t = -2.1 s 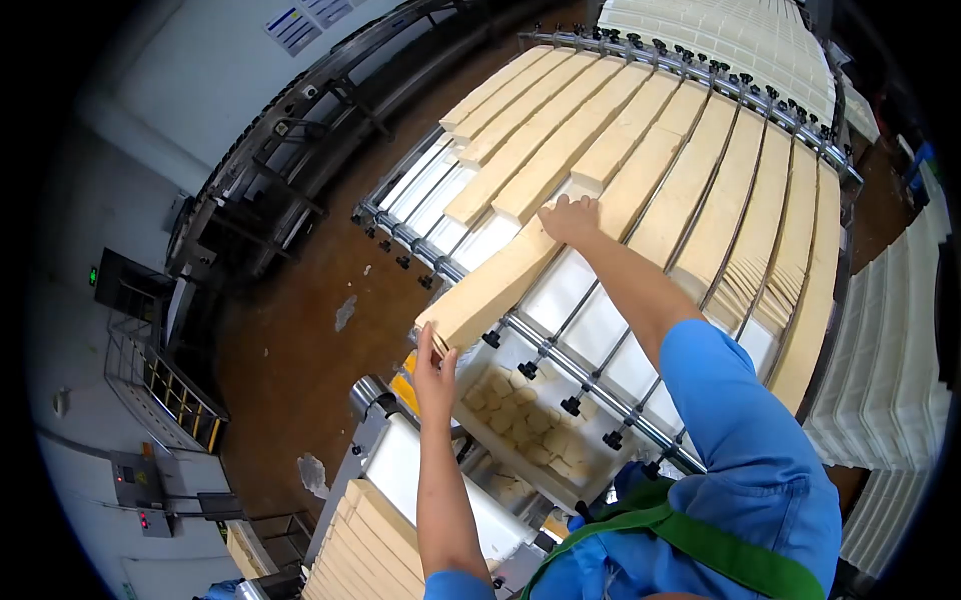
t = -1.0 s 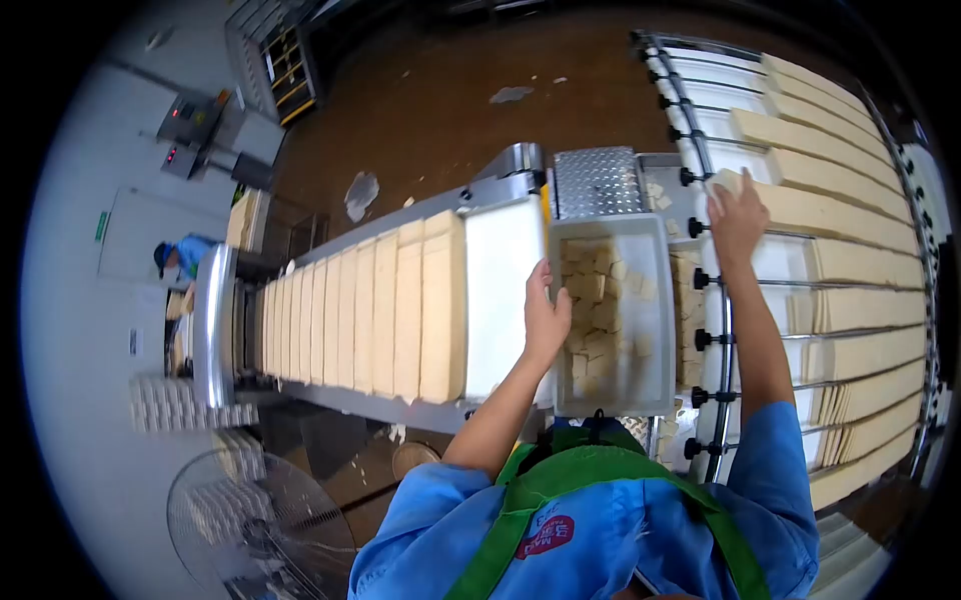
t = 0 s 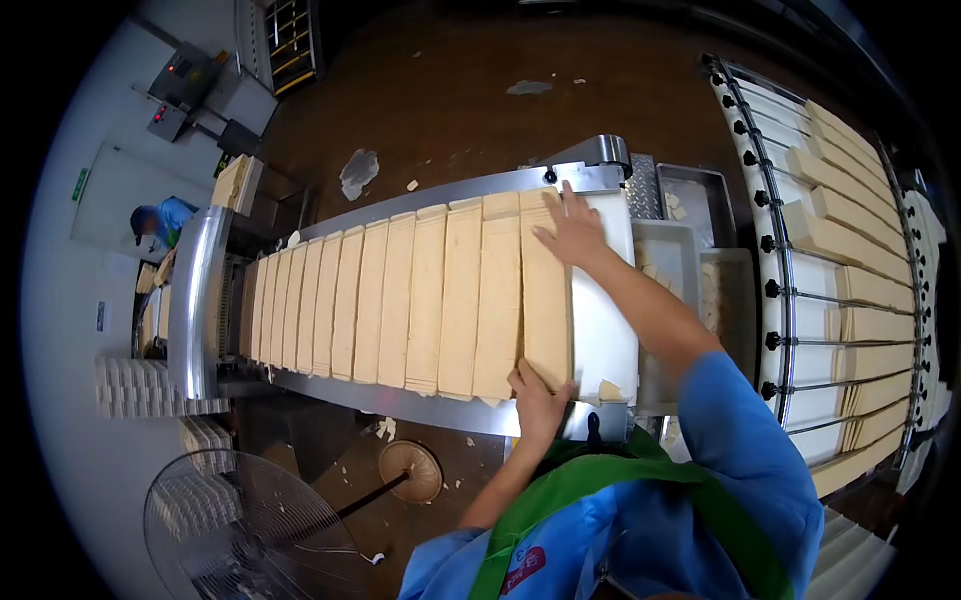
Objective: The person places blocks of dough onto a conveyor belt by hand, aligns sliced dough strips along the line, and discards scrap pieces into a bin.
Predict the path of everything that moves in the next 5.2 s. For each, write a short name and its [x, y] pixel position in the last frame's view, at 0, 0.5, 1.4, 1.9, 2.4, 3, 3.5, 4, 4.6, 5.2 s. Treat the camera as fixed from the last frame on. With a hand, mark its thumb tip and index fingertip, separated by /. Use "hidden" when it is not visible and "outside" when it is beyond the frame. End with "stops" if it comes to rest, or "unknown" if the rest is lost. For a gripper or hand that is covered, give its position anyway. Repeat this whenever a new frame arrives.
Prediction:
long sliced dough stack: [547, 292] [592, 289] [809, 459] [823, 451] [841, 443] stops
long sliced dough stack: [499, 297] [499, 297] [499, 297] [499, 297] [499, 297] [558, 296] [601, 294] [790, 404] [819, 408] [835, 405]
small dough scrap: hidden hidden [777, 485] [763, 440] [744, 394] hidden hidden hidden hidden hidden
left hand: [569, 383]/[521, 359] [580, 383]/[538, 338] [772, 493]/[798, 469] [786, 472]/[810, 458] [717, 411]/[717, 367] [574, 396]/[531, 371] [597, 375]/[553, 351] [751, 436]/[771, 390] [789, 441]/[806, 408] [782, 428]/[805, 399]
right hand: [535, 233]/[551, 193] [588, 227]/[625, 201] [843, 430]/[840, 438] [856, 425]/[864, 439] [812, 345]/[828, 336] [535, 219]/[550, 191] [602, 230]/[643, 201] [842, 395]/[841, 409] [857, 395]/[858, 400] [865, 411]/[872, 426]

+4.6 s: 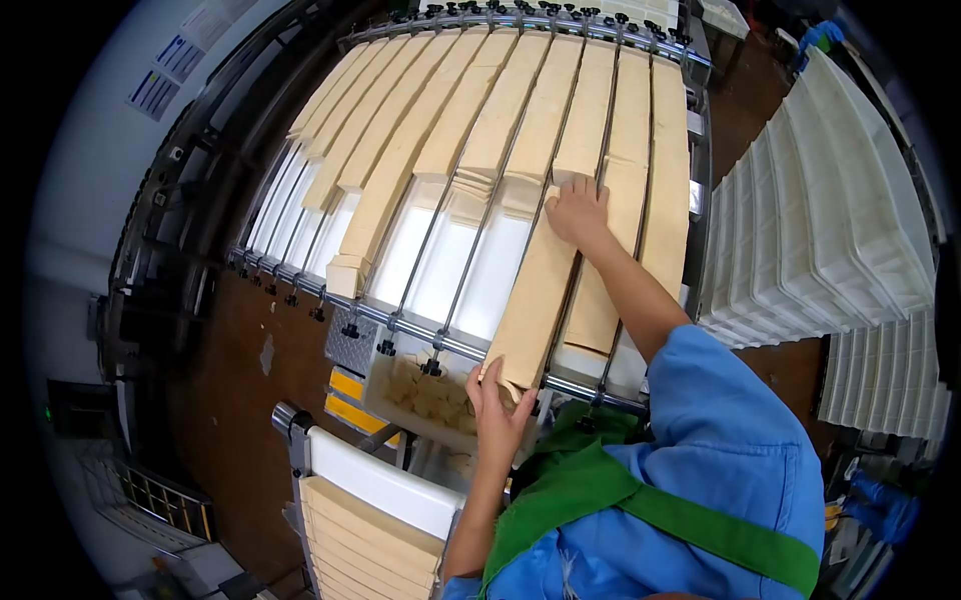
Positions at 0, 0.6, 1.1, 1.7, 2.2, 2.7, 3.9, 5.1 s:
long sliced dough stack: [538, 292] [538, 261] stops
long sliced dough stack: [371, 520] [371, 520] [371, 520] [372, 503] [373, 482] [404, 410] [489, 239] [487, 257]
small dough scrap: [508, 390] [507, 383] [421, 469] hidden hidden hidden hidden hidden
small dough scrap: hidden hidden hidden hidden hidden hidden [432, 386] [449, 516]
left hand: [532, 392]/[498, 361] [513, 396]/[488, 360] [435, 469]/[397, 465] [429, 543]/[407, 553] [421, 529]/[397, 539] [413, 486]/[367, 478] [434, 401]/[399, 386] [409, 568]/[403, 579]
right hand: [553, 202]/[569, 187] [588, 174]/[619, 151] [590, 157]/[626, 138] [319, 494]/[302, 471] [317, 475]/[305, 437] [394, 341]/[425, 301] [464, 347]/[454, 340] [351, 560]/[336, 548]

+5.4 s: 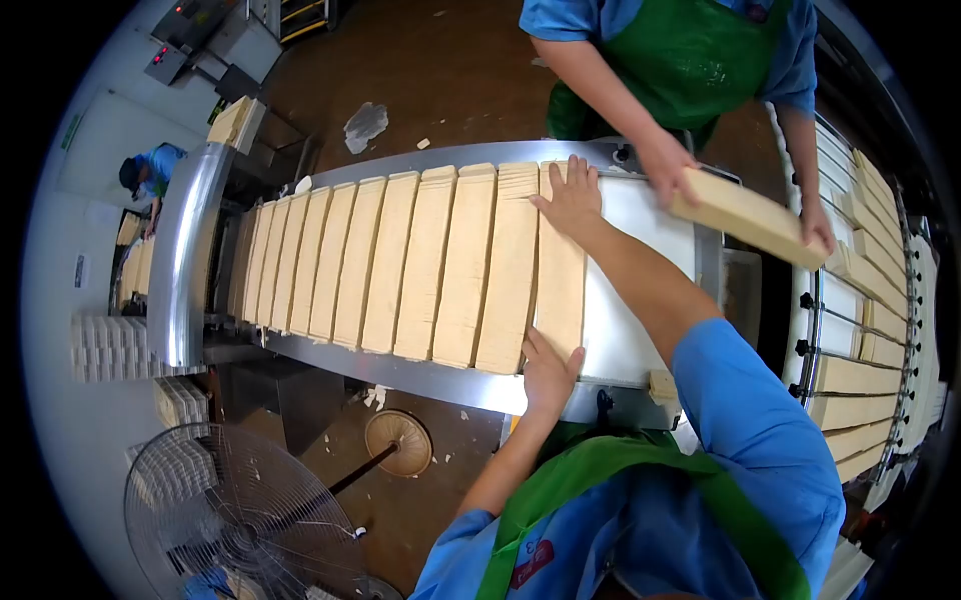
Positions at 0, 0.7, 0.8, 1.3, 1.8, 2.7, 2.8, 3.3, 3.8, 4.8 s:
long sliced dough stack: [560, 267] [696, 288] [739, 294] [827, 330] [839, 336] [860, 342] stops
long sliced dough stack: hidden hidden hidden hidden hidden hidden hidden [505, 284] [477, 268] [638, 274]
small dough scrap: hidden hidden hidden [819, 330] [824, 332] [798, 321] [783, 338] [580, 360] stops
left hand: [579, 351]/[529, 330] [644, 348]/[622, 308] [677, 341]/[665, 299] [814, 347]/[832, 310] [820, 349]/[834, 316] [794, 333]/[803, 304] [785, 345]/[795, 317] [563, 359]/[535, 348] [493, 342]/[445, 333] [583, 360]/[553, 317]
right hand: [537, 195]/[557, 164] [717, 243]/[747, 245] [771, 266]/[793, 274] [859, 332]/[854, 343] [865, 340]/[865, 345] [823, 340]/[824, 328] [821, 332]/[822, 322] [796, 333]/[796, 322] [598, 298]/[594, 283] [633, 217]/[670, 206]

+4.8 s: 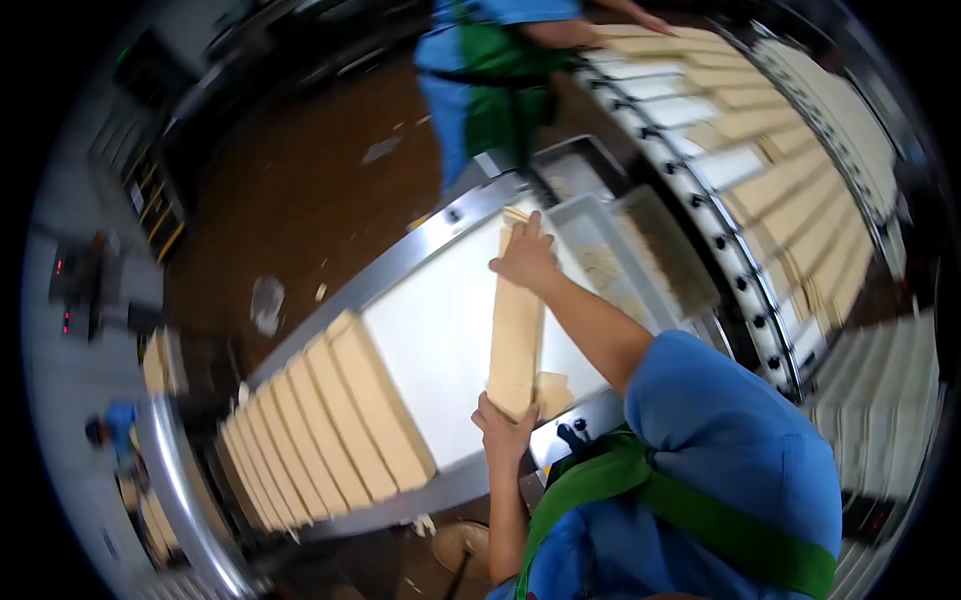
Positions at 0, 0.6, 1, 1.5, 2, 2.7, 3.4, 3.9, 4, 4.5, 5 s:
long sliced dough stack: [515, 319] [774, 179] [790, 154] [809, 146] [786, 143] [798, 115] [798, 115] hidden hidden hidden hidden
small dough scrap: hidden hidden [701, 170] [718, 170] [686, 219] hidden hidden hidden hidden hidden hidden
small bunch of dough slices: hidden [702, 136] [702, 136] [702, 136] [702, 136] [716, 124] [712, 119] hidden hidden hidden hidden
left hand: [534, 406]/[485, 390] [685, 240]/[671, 196] [709, 186]/[697, 149] [721, 178]/[716, 149] [688, 243]/[680, 215] [663, 361]/[669, 342] [654, 372]/[660, 350] [671, 361]/[676, 344] [672, 356]/[673, 344] [465, 455]/[422, 469] [468, 442]/[420, 450]
right hand: [493, 264]/[518, 229] [733, 155]/[746, 161] [755, 144]/[756, 153] [761, 143]/[769, 146] [759, 138]/[773, 144] [711, 131]/[726, 110] [708, 126]/[708, 121] [704, 128]/[712, 110] [696, 153]/[694, 136] [539, 318]/[531, 306] [364, 341]/[361, 305]

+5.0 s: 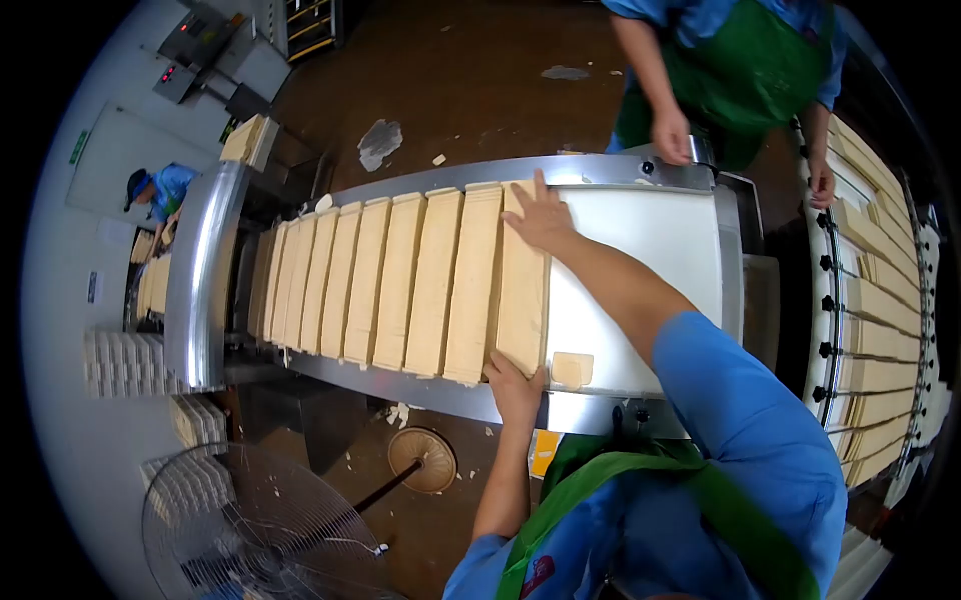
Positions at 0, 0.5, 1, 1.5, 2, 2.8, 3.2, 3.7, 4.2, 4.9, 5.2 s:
long sliced dough stack: [522, 282] [638, 295] [819, 405] [828, 500] [839, 491] [871, 494] [873, 494] [866, 488] [865, 467] stops
left hand: [543, 369]/[493, 350] [602, 380]/[573, 331] [763, 410]/[794, 391] [779, 515]/[789, 533] [788, 505]/[798, 515] [811, 433]/[823, 424] [729, 404]/[737, 391] [731, 403]/[732, 397] stops
right hand: [507, 216]/[522, 184] [654, 237]/[687, 219] [851, 403]/[858, 419] [850, 472]/[844, 475] [854, 469]/[858, 470] [814, 505]/[819, 497] [812, 501]/[817, 495] [812, 492]/[813, 486] [811, 433]/[830, 413] [811, 431]/[818, 419] [808, 430]/[812, 419]

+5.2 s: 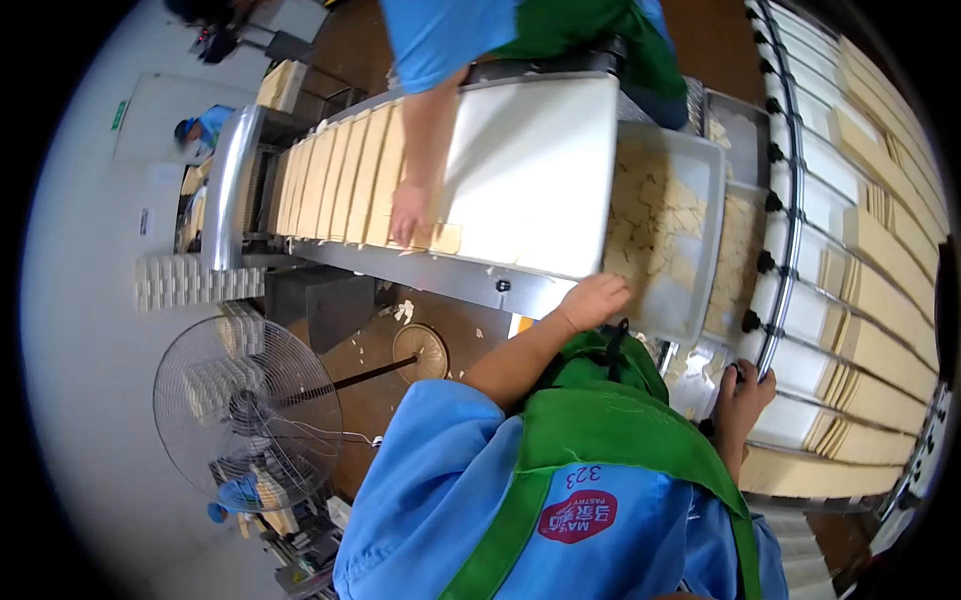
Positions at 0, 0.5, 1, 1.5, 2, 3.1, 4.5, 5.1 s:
long sliced dough stack: hidden [384, 175] [384, 175] [383, 174] [406, 166] [528, 167] [814, 456] [838, 483]
left hand: [616, 305]/[625, 298] [430, 248]/[406, 234] unknown

